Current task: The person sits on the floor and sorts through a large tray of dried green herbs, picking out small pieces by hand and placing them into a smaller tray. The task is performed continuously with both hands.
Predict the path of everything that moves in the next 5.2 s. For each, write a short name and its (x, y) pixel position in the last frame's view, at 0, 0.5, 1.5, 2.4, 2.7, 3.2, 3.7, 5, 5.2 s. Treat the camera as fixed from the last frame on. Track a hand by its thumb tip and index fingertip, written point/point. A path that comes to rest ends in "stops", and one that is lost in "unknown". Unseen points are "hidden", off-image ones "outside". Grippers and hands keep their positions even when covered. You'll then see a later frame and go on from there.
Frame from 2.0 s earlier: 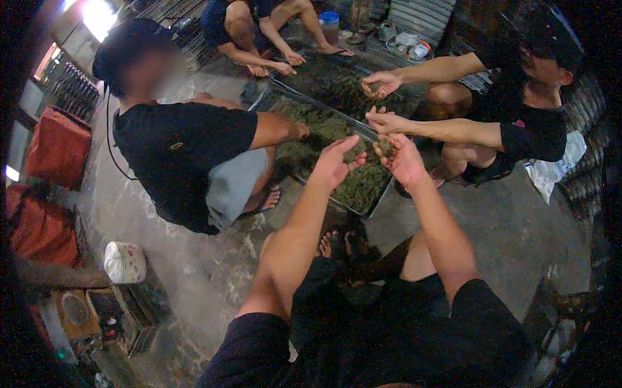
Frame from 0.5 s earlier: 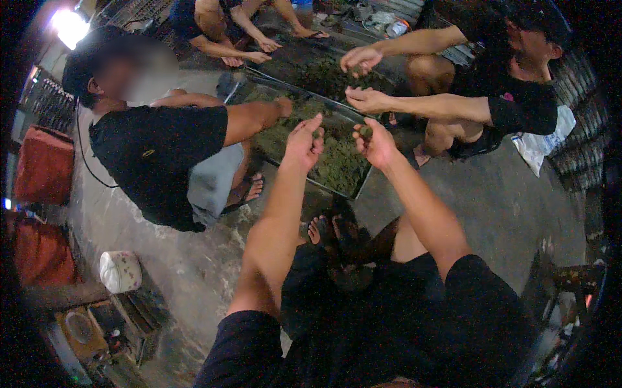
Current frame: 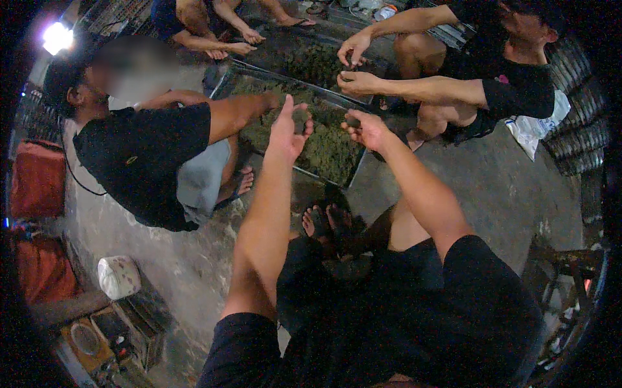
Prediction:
small green herb clump: (300, 118) (293, 126) (307, 121) (301, 130) (319, 130) (325, 127) hidden (324, 126) (323, 127)
left hand: (293, 97)/(304, 107) (284, 99)/(294, 111) (293, 100)/(305, 111) (298, 115)/(302, 116) (321, 113)/(321, 111) (324, 112)/(323, 110) (296, 99)/(299, 125) (325, 114)/(323, 111) (325, 110)/(328, 109)
right hand: (353, 106)/(348, 116) (349, 105)/(348, 118) (347, 103)/(348, 116) (347, 95)/(339, 94) (328, 127)/(325, 105) (334, 118)/(332, 111) (356, 90)/(363, 113) (333, 121)/(331, 107) (340, 111)/(337, 105)

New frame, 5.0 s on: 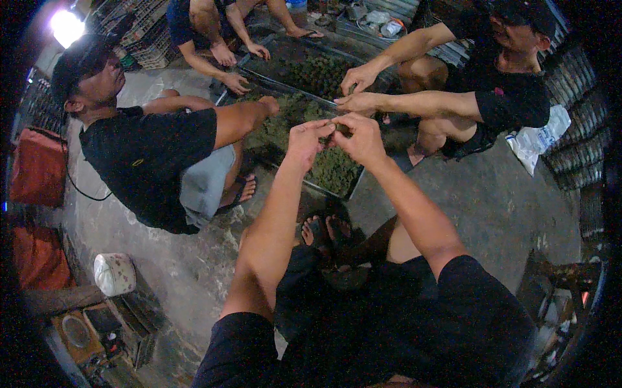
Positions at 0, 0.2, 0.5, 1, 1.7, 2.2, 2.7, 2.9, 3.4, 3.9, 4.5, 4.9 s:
small green herb clump: (329, 138) (328, 138) (318, 133) (316, 134) (315, 137) (310, 137) (307, 135) (299, 138) (290, 146) (268, 141) (271, 141) (280, 141)
small green herb clump: hidden (346, 123) (365, 125) (362, 126) (356, 127) (371, 132) (365, 124) hidden hidden hidden hidden hidden
left hand: (331, 126)/(330, 123) (332, 122)/(334, 121) (321, 117)/(323, 117) (306, 107)/(314, 127) (311, 112)/(325, 124) (299, 109)/(311, 126) (289, 109)/(307, 126) (285, 110)/(301, 126) (280, 111)/(293, 133) (267, 123)/(273, 130) (274, 117)/(280, 124) (268, 113)/(277, 136)
right hand: (338, 133)/(338, 120) (346, 124)/(343, 118) (364, 113)/(358, 115) (363, 105)/(363, 126) (356, 118)/(349, 116) (368, 108)/(365, 124) (365, 109)/(357, 117) (357, 106)/(361, 127) (354, 115)/(348, 131) (354, 128)/(347, 138) (365, 125)/(357, 136) (371, 123)/(372, 140)

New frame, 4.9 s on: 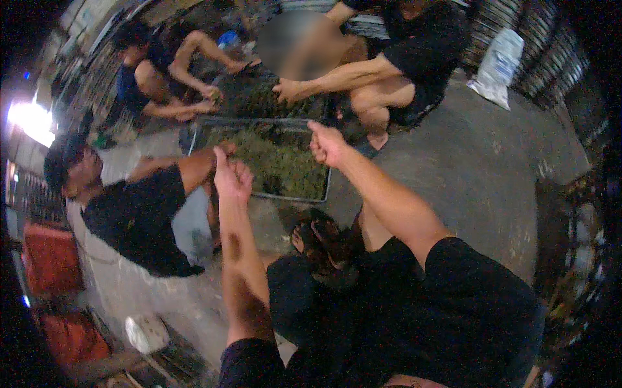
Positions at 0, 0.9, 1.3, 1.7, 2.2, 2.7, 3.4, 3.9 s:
small green herb clump: (240, 170) (258, 164) (267, 157) (275, 150) (286, 142) (285, 145) (273, 151) (277, 153)
left hand: (217, 150)/(231, 166) (247, 154)/(251, 152) (273, 149)/(273, 154) (275, 146)/(275, 147) (276, 138)/(279, 137) (276, 139)/(280, 138) (269, 142)/(273, 141) (272, 142)/(277, 142)
right hand: (309, 124)/(315, 139) (279, 95)/(276, 100) (266, 162)/(256, 143) (277, 152)/(273, 142) (295, 130)/(289, 131) (284, 145)/(285, 135) (293, 125)/(292, 130) (299, 117)/(300, 128)

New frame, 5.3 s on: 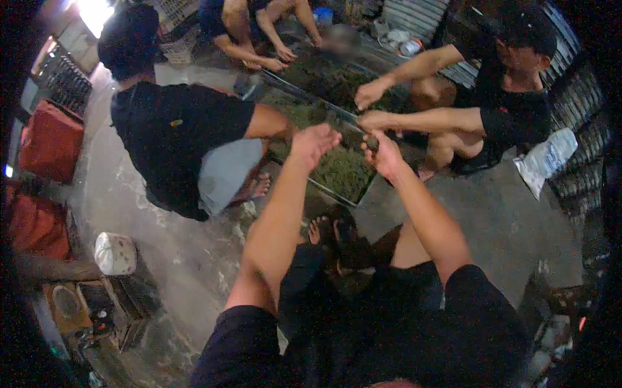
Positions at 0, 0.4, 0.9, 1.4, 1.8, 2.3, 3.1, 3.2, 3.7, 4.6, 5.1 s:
green herb lump: (371, 143) (347, 155) (340, 143) (346, 148) (350, 153) (355, 158) (372, 122) (371, 119) (370, 128) (373, 135) (377, 132)
left hand: (328, 123)/(331, 126) (317, 110)/(319, 118) (308, 113)/(310, 118) (320, 132)/(321, 138) (320, 128)/(321, 134) (327, 128)/(328, 133) (328, 130)/(329, 133) (329, 130)/(330, 133) (343, 125)/(343, 130) stops
right hand: (373, 125)/(368, 135) (346, 134)/(344, 146) (340, 135)/(342, 135) (340, 155)/(332, 137) (342, 164)/(341, 156) (352, 146)/(351, 147) (368, 97)/(370, 105) (370, 100)/(367, 107) (371, 115)/(366, 119) (372, 119)/(368, 121) (376, 108)/(370, 118)

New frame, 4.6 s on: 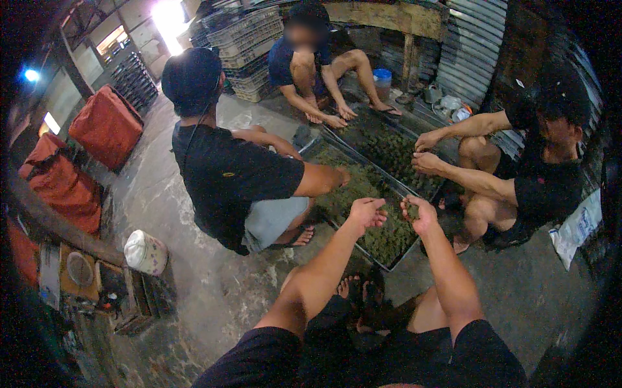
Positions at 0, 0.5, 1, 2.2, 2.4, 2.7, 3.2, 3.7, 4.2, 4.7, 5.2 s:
green herb lump: (411, 210) (415, 207) (412, 207) (420, 202) (414, 205) (390, 209) (395, 204) (417, 206) (408, 205) (398, 204) (397, 205)
left hand: (383, 200)/(383, 203) (384, 199)/(385, 201) (381, 197)/(385, 198) (384, 196)/(387, 200) (386, 197)/(389, 199) (387, 197)/(390, 197) (386, 197)/(388, 194) (378, 186)/(382, 197) (378, 187)/(380, 202) (391, 201)/(392, 200) (389, 201)/(389, 202)
right hand: (412, 194)/(409, 195) (417, 184)/(410, 193) (413, 184)/(408, 196) (403, 189)/(391, 187) (411, 189)/(408, 195) (387, 211)/(390, 195) (394, 209)/(391, 193) (415, 195)/(409, 192) (412, 184)/(412, 202) (395, 210)/(395, 194) (394, 208)/(392, 196)

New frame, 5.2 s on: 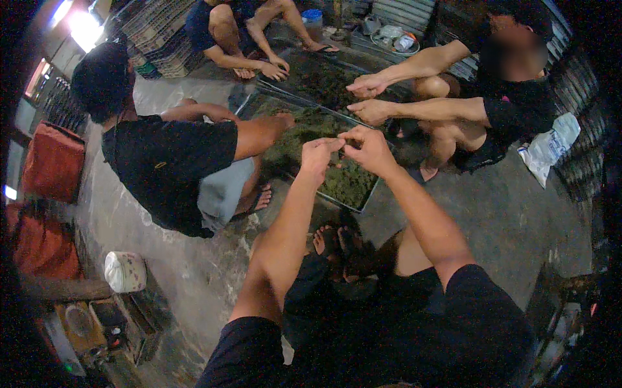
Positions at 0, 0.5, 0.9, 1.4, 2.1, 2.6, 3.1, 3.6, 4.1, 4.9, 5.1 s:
green herb lump: (352, 143) (382, 139) hidden hidden hidden (348, 173) (347, 159) (347, 141) (378, 141) (349, 143) (348, 143)
left hand: (342, 141)/(342, 141) (346, 128)/(349, 126) (321, 124)/(333, 136) (319, 126)/(324, 142) (318, 126)/(324, 139) (310, 125)/(319, 136) (324, 137)/(327, 138) (340, 134)/(340, 128) (319, 123)/(327, 140) (339, 136)/(342, 136) (339, 139)/(340, 137)
right hand: (349, 147)/(344, 135) (378, 128)/(369, 125) (365, 122)/(359, 132) (375, 118)/(378, 139) (361, 131)/(363, 146) (341, 165)/(340, 170) (342, 146)/(341, 133) (343, 147)/(340, 128) (376, 121)/(369, 131) (346, 149)/(344, 129) (345, 149)/(343, 134)

